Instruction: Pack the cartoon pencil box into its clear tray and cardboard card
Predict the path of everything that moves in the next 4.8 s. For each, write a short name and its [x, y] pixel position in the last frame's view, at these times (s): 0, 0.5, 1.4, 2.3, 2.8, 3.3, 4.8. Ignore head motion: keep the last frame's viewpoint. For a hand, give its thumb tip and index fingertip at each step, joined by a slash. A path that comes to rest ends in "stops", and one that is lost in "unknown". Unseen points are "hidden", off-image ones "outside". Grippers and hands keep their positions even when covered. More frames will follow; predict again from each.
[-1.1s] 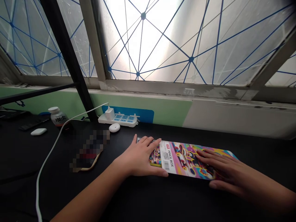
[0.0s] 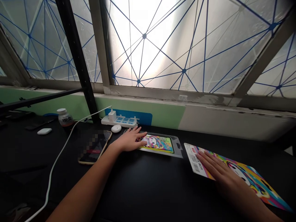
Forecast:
colorful cardboard backing card: [229, 171] [163, 169] [162, 166] [159, 152] stops
green cartoon pencil box: [153, 143] [153, 143] [153, 143] [164, 140] [161, 141] [163, 140] [171, 165]
left hand: [148, 143]/[147, 133] [156, 145]/[154, 135] [155, 143]/[153, 135] [154, 143]/[151, 135] [155, 142]/[151, 134] [146, 141]/[147, 132] [135, 180]/[133, 152]
right hand: [213, 174]/[197, 158] [140, 186]/[135, 163] [136, 177]/[137, 165] [169, 148]/[168, 139] [168, 149]/[169, 139] [173, 146]/[173, 142] [202, 178]/[187, 168]

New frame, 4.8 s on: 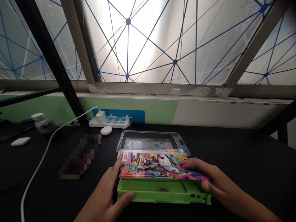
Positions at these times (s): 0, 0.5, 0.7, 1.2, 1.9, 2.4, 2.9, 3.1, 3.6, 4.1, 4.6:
colorful cardboard backing card: [152, 153] [152, 153] [152, 153] [152, 153] [152, 153] [152, 153] [152, 153] [152, 153] [152, 153] [152, 153] [155, 167]
green cartoon pencil box: [163, 181] [160, 176] [160, 175] [155, 172] [154, 169] [154, 169] [156, 168] [154, 167] [157, 168] [151, 138] [154, 137]
left hand: [127, 189]/[124, 157] [127, 184]/[126, 165] unknown
right hand: [200, 180]/[183, 168] [188, 178]/[182, 158] [187, 171]/[182, 156] [181, 166]/[176, 159] [148, 157]/[150, 158] [178, 209]/[169, 200] [187, 186]/[180, 157] [188, 176]/[183, 155] [189, 180]/[185, 160] [170, 143]/[168, 135] [167, 164]/[162, 156]

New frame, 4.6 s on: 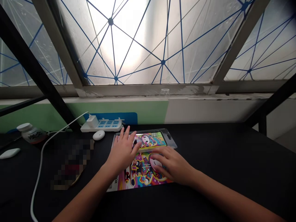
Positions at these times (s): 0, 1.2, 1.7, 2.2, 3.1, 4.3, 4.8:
colorful cardboard backing card: [145, 170] [150, 188] [179, 156] [182, 159] [193, 155] [179, 161] [180, 161]
clear plastic tray: [144, 141] [144, 141] [134, 152] [135, 154] [136, 155] [136, 159] [135, 169]
green cartoon pencil box: [143, 141] [135, 152] [135, 152] [135, 152] [135, 152] [138, 157] [137, 164]
left hand: [139, 143]/[135, 133] [132, 142]/[130, 134] [134, 148]/[131, 146] [135, 150]/[137, 140] [135, 150]/[137, 141] [139, 149]/[142, 145] [143, 148]/[147, 144]
right hand: [155, 166]/[151, 159] [153, 164]/[159, 162] [174, 143]/[182, 150] [167, 145]/[167, 146] [178, 142]/[178, 142] [165, 145]/[167, 146] [161, 146]/[165, 148]

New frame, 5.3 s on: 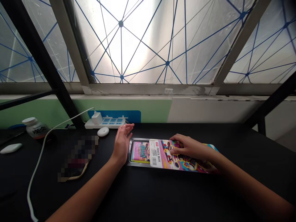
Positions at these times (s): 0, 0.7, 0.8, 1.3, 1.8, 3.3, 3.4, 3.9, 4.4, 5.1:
colorful cardboard backing card: [184, 155] [163, 153] [163, 154] [162, 152] [157, 153] [160, 166] [160, 166] [156, 135] [155, 145] [151, 149]
clear plastic tray: [141, 153] hidden hidden hidden [156, 142] [159, 153] [158, 153] [157, 148] [155, 154] hidden
green cartoon pencil box: [142, 152] hidden hidden hidden [157, 143] [159, 151] [159, 151] [159, 147] [156, 152] hidden
left hand: [124, 125]/[131, 126] [145, 144]/[143, 139] [145, 144]/[143, 139] [144, 142]/[140, 135] [144, 150]/[144, 146] [151, 162]/[148, 141] [151, 162]/[148, 140] [152, 151]/[147, 130] [152, 158]/[147, 147] [152, 168]/[145, 136]
right hand: [169, 151]/[169, 143] [168, 145]/[169, 142] [171, 144]/[174, 144] [171, 143]/[177, 141] [174, 153]/[171, 152] [168, 152]/[166, 142] [167, 154]/[167, 143] [168, 156]/[170, 139] [171, 154]/[163, 147] [163, 175]/[154, 149]

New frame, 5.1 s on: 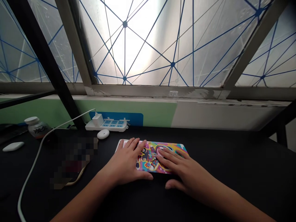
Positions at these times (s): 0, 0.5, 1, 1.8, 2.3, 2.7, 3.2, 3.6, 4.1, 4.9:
colorful cardboard backing card: [153, 156] [158, 157] [173, 160] [190, 159] [219, 150] [160, 199] [156, 196] [150, 207] [147, 180] [137, 188]
clear plastic tray: hidden hidden [136, 155] [140, 153] [137, 145] [146, 147] stops
left hand: [153, 178]/[146, 141] [153, 177]/[147, 141] [151, 168]/[147, 140] [141, 154]/[140, 140] [133, 144]/[133, 135] [138, 145]/[141, 139] [140, 146]/[142, 142] [140, 148]/[142, 142] [140, 147]/[142, 142] [140, 148]/[139, 138]
right hand: [165, 187]/[156, 156] [170, 183]/[165, 156] [183, 179]/[173, 158] [180, 168]/[163, 153] [204, 150]/[180, 137] [133, 209]/[128, 182] [127, 204]/[123, 180] [129, 216]/[120, 196] [123, 196]/[118, 180] [157, 151]/[158, 138]

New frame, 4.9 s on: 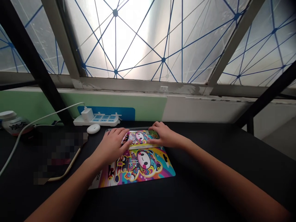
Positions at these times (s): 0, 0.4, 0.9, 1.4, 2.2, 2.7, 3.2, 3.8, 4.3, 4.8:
green cartoon pencil box: [138, 138] [137, 138] [138, 131] [136, 171] [149, 174] [147, 170] [143, 172] [138, 171] [145, 167] [145, 167]
left hand: [131, 140]/[130, 131] [129, 136]/[127, 128] [124, 139]/[124, 128] [116, 186]/[115, 159] [117, 186]/[109, 154] [119, 177]/[116, 165] [121, 188]/[115, 154] [110, 178]/[115, 158] [115, 182]/[113, 157] [110, 177]/[109, 153]
right hand: [148, 142]/[149, 131] [148, 143]/[150, 131] [155, 136]/[153, 127] [166, 183]/[155, 171] [176, 150]/[168, 153] [172, 162]/[168, 161] [157, 164]/[156, 156] [146, 169]/[146, 161] [183, 197]/[174, 154] [173, 177]/[171, 150]

